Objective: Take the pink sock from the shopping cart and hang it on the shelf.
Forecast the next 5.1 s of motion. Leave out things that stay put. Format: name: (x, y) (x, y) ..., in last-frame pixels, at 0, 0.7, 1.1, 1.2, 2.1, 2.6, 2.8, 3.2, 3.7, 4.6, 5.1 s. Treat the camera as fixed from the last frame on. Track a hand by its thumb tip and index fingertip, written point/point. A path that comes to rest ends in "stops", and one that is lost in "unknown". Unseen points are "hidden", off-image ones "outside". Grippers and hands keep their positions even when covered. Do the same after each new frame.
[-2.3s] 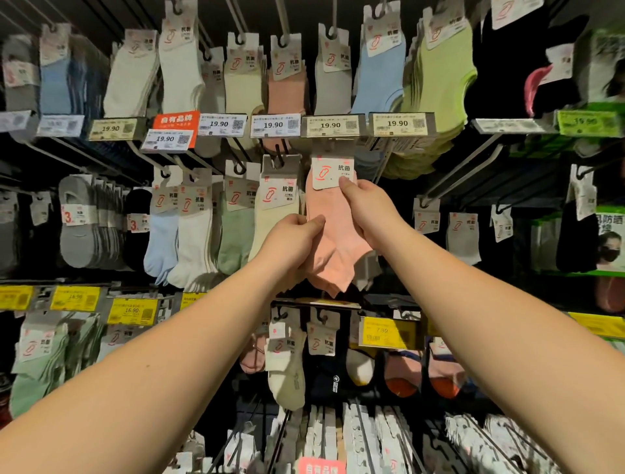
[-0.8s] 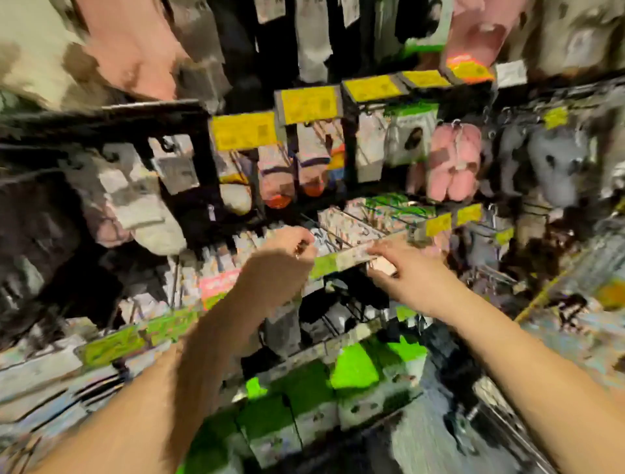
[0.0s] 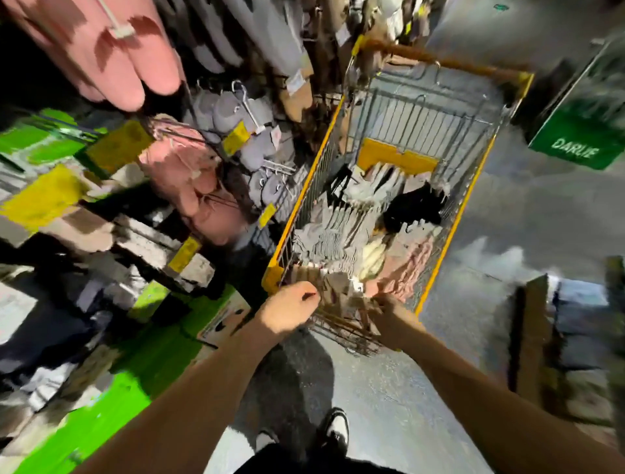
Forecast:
bunch of pink ankle socks: (403, 264) (404, 245) (407, 252) (408, 252) (371, 224) (76, 265) outside hidden hidden hidden hidden
left hand: (317, 293)/(316, 294) (386, 252)/(385, 259) (390, 258)/(390, 263) (387, 259)/(388, 263) (363, 224)/(367, 218) (83, 213)/(109, 211) outside unknown
right hand: (367, 305)/(370, 306) (390, 260)/(406, 272) unknown

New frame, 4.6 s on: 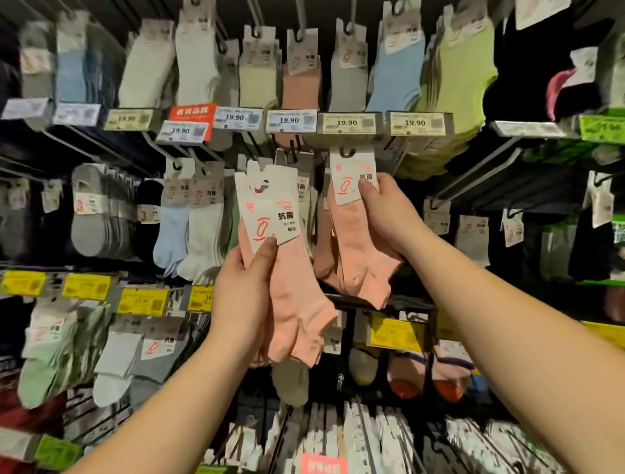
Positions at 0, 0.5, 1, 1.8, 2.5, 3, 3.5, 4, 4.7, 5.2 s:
bunch of pink ankle socks: (285, 266) (293, 256) (298, 265) (329, 268) (277, 248) (301, 254) (309, 256) (343, 251) (350, 219) (341, 226)
pink ankle socks: (361, 230) (348, 226) (346, 229) (360, 205) hidden hidden hidden hidden hidden hidden
left hand: (268, 238)/(270, 241) (278, 225)/(280, 230) (284, 236)/(286, 238) (331, 232)/(314, 236) (252, 228)/(262, 235) (279, 235)/(289, 242) (284, 238)/(294, 243) (327, 236)/(335, 233) (337, 239)/(332, 230) (321, 250)/(315, 240)
right hand: (364, 176)/(364, 173) (353, 181)/(359, 185) (359, 184)/(378, 191) (328, 228)/(330, 227) (355, 175)/(353, 179) (346, 184)/(353, 199) (361, 184)/(377, 191) (345, 197)/(338, 199) (350, 173)/(344, 184) (341, 189)/(357, 207)

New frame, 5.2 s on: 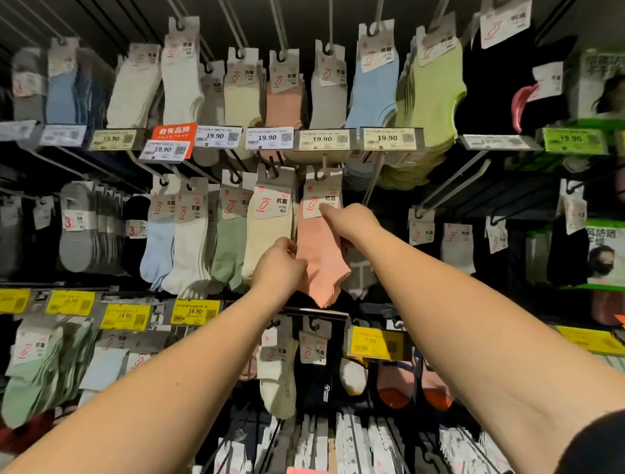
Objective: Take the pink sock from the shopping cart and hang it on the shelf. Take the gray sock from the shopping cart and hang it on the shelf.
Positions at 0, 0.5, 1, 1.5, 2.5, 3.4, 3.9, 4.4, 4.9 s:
left hand: (302, 262)/(297, 251) (331, 288)/(331, 281) outside outside outside outside outside outside outside
right hand: (321, 201)/(339, 218) (374, 264)/(380, 271) outside unknown

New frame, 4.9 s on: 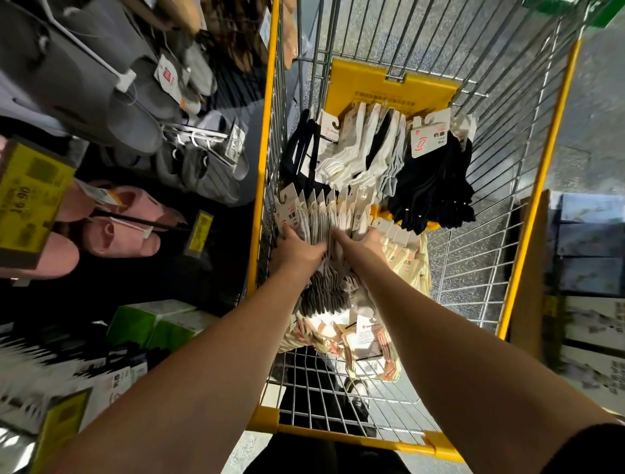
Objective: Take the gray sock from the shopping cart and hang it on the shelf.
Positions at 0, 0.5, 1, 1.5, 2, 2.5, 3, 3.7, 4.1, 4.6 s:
bunch of gray ankle socks: (322, 250) (321, 250) (364, 249) (475, 405) hidden hidden hidden hidden hidden hidden
left hand: (326, 240)/(293, 228) (323, 245)/(285, 224) (327, 228)/(277, 205) outside/(406, 370) unknown
right hand: (330, 228)/(359, 236) (328, 243)/(349, 244) (375, 234)/(405, 232) unknown

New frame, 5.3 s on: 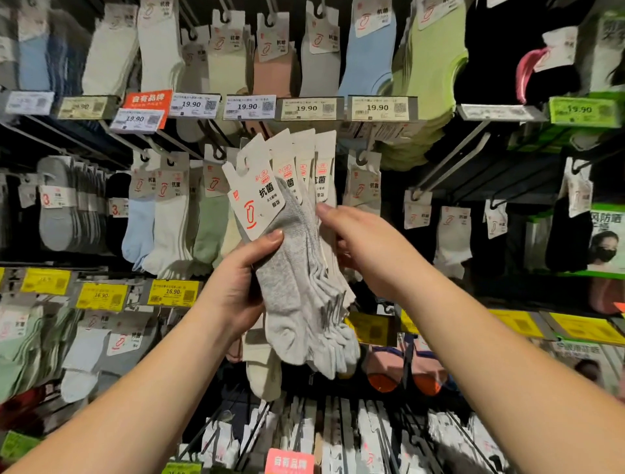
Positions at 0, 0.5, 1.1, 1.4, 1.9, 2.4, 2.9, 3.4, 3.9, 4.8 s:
bunch of gray ankle socks: (291, 256) (295, 255) (283, 245) (285, 247) (287, 250) (296, 254) (304, 253) (311, 256) (307, 244) (281, 230)
light gray ankle socks: hidden (341, 216) (374, 210) (372, 216) (368, 222) (376, 200) (376, 200) (376, 200) (376, 200) hidden
light gray ankle socks: hidden hidden hidden hidden hidden hidden (331, 201) (346, 209) (343, 202) (365, 209)
left hand: (291, 240)/(299, 222) (288, 242)/(287, 218) (275, 229)/(280, 212) (284, 233)/(287, 214) (280, 237)/(286, 218) (292, 238)/(294, 219) (304, 247)/(305, 223) (309, 248)/(308, 220) (312, 237)/(301, 203) (284, 223)/(274, 191)
right hand: (315, 205)/(303, 219) (338, 211)/(328, 214) (376, 175)/(366, 176) (377, 185)/(366, 188) (371, 198)/(375, 212) (323, 192)/(309, 209) (317, 210)/(316, 212) (336, 210)/(322, 208) (331, 203)/(326, 202) (380, 167)/(370, 170)

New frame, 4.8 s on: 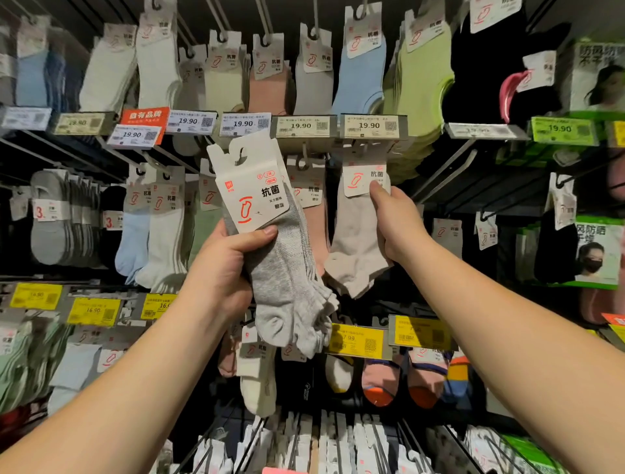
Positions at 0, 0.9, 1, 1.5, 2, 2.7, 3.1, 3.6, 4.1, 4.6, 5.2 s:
bunch of gray ankle socks: (275, 244) (287, 256) (286, 258) (299, 261) (306, 262) (297, 254) (290, 254) (293, 255) (295, 260) (334, 266) (367, 231)
light gray ankle socks: (358, 223) (358, 235) (356, 235) (372, 216) (372, 216) hidden hidden hidden hidden hidden hidden
light gray ankle socks: hidden hidden hidden hidden (349, 249) (368, 225) (367, 230) (361, 235) (359, 235) (373, 212) hidden
left hand: (278, 237)/(269, 206) (288, 246)/(281, 215) (288, 248)/(282, 217) (300, 252)/(299, 223) (305, 251)/(302, 224) (298, 241)/(294, 214) (291, 240)/(288, 216) (295, 242)/(291, 217) (298, 246)/(295, 221) (341, 253)/(339, 224) (358, 245)/(356, 248)
right hand: (372, 182)/(363, 184) (364, 204)/(373, 218) (366, 208)/(379, 220) (319, 227)/(303, 232) (341, 232)/(339, 229) (373, 185)/(368, 184) (376, 184)/(370, 184) (367, 202)/(370, 208) (375, 201)/(388, 210) (352, 229)/(348, 249) (373, 184)/(363, 201)

